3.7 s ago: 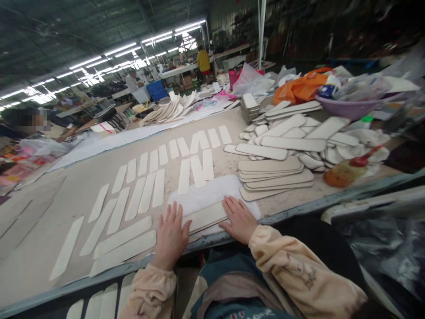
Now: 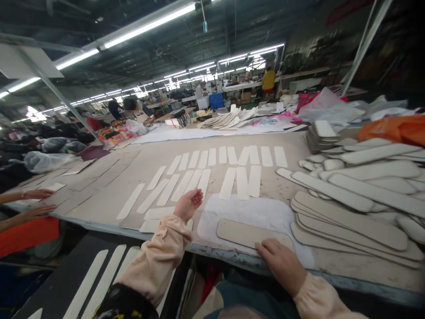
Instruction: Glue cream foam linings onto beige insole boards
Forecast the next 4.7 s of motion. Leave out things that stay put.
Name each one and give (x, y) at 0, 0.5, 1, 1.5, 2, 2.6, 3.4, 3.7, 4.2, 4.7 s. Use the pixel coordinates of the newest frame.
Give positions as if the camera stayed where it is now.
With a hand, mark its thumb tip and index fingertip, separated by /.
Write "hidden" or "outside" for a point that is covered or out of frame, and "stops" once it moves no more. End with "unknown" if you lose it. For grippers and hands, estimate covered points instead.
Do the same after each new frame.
cream foam lining: (204, 181) (204, 181) (205, 180) (237, 211) (253, 238) (247, 234) (252, 234) (252, 235) (248, 234) (252, 234)
left hand: (197, 189)/(202, 193) (200, 199)/(199, 203) (202, 198)/(202, 200) (226, 212)/(221, 216) (231, 224)/(229, 226) (221, 222)/(219, 226) (219, 223)/(219, 227) stops
right hand: (264, 252)/(256, 247) (275, 251)/(265, 243) (279, 248)/(268, 240) (291, 230)/(282, 224) (297, 240)/(293, 243) (291, 243)/(292, 251) stops

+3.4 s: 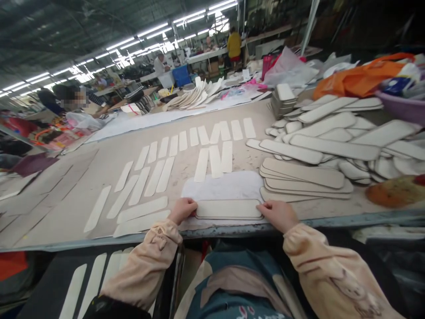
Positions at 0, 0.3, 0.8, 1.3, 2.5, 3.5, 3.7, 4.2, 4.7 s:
left hand: (196, 207)/(196, 210) (196, 207)/(196, 211) (197, 207)/(197, 210) (195, 208)/(197, 210) (204, 218)/(207, 211) (203, 219)/(207, 211) (203, 218)/(207, 211) (227, 221)/(225, 203) (212, 224)/(207, 204)
right hand: (259, 206)/(262, 213) (259, 206)/(262, 213) (260, 207)/(262, 212) (260, 208)/(262, 213) (261, 207)/(262, 212) (219, 226)/(225, 204) (239, 223)/(245, 202) stops

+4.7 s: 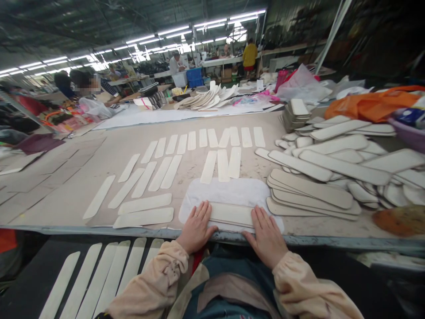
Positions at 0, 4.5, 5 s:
beige insole board: (230, 215) (327, 121) (327, 121)
cream foam lining: (230, 214) (328, 120) (328, 120)
beige insole board: (311, 188) (298, 179) (236, 212)
left hand: (215, 227)/(212, 206) (207, 220)/(208, 209) (162, 189)/(162, 192)
right hand: (245, 229)/(252, 211) (312, 191)/(307, 190) (257, 224)/(246, 220)

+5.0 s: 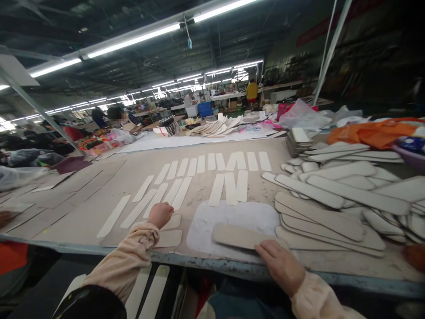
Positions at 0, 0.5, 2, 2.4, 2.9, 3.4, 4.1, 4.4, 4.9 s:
beige insole board: (246, 238) (237, 243) (238, 247) stops
cream foam lining: (181, 193) (181, 193) (232, 239) (233, 241) (237, 241) (237, 242) (237, 241) (238, 242) (234, 241)
left hand: (173, 210)/(172, 213) (176, 208)/(175, 213) (210, 232)/(203, 237) (209, 233)/(203, 240) (207, 236)/(204, 241) (207, 236)/(206, 237) (205, 237)/(203, 238) stops
right hand: (268, 253)/(256, 248) (253, 258)/(246, 257) (277, 244)/(281, 253) (274, 246)/(277, 254) stops

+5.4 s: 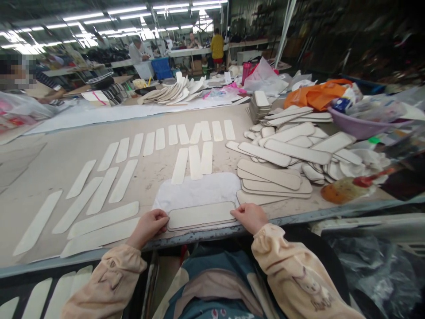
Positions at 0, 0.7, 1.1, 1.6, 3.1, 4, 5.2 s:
cream foam lining: (201, 214) (202, 214) (200, 215) (201, 214) (200, 214) (200, 215) (200, 223)
left hand: (169, 220)/(167, 221) (169, 220)/(167, 221) (170, 219)/(166, 222) (169, 219)/(166, 221) (159, 219)/(161, 212) (182, 236)/(179, 213) unknown
right hand: (233, 212)/(236, 217) (233, 212)/(237, 217) (234, 211)/(236, 216) (233, 211)/(237, 216) (213, 227)/(217, 205) (210, 228)/(215, 205) (224, 230)/(226, 217)

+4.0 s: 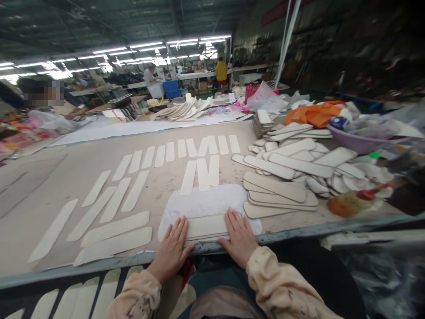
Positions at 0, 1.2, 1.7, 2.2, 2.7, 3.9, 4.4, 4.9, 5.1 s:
beige insole board: (208, 228) (209, 236) (317, 123) (335, 129) stops
cream foam lining: (208, 226) (208, 234) (316, 123) (336, 128) stops
beige insole board: (274, 186) (274, 186) (274, 186) (272, 181) (217, 224) (234, 232) hidden hidden hidden
cream foam lining: (189, 177) (189, 177) (189, 177) (189, 177) (188, 175) (206, 228) (200, 234) (194, 235) (203, 232)
right hand: (218, 239)/(223, 216) (233, 241)/(234, 228) (308, 158)/(317, 151) (283, 191)/(282, 191) (233, 237)/(226, 233) (245, 218)/(240, 220) (239, 223)/(237, 225) (237, 228)/(237, 236) (239, 229)/(242, 237)

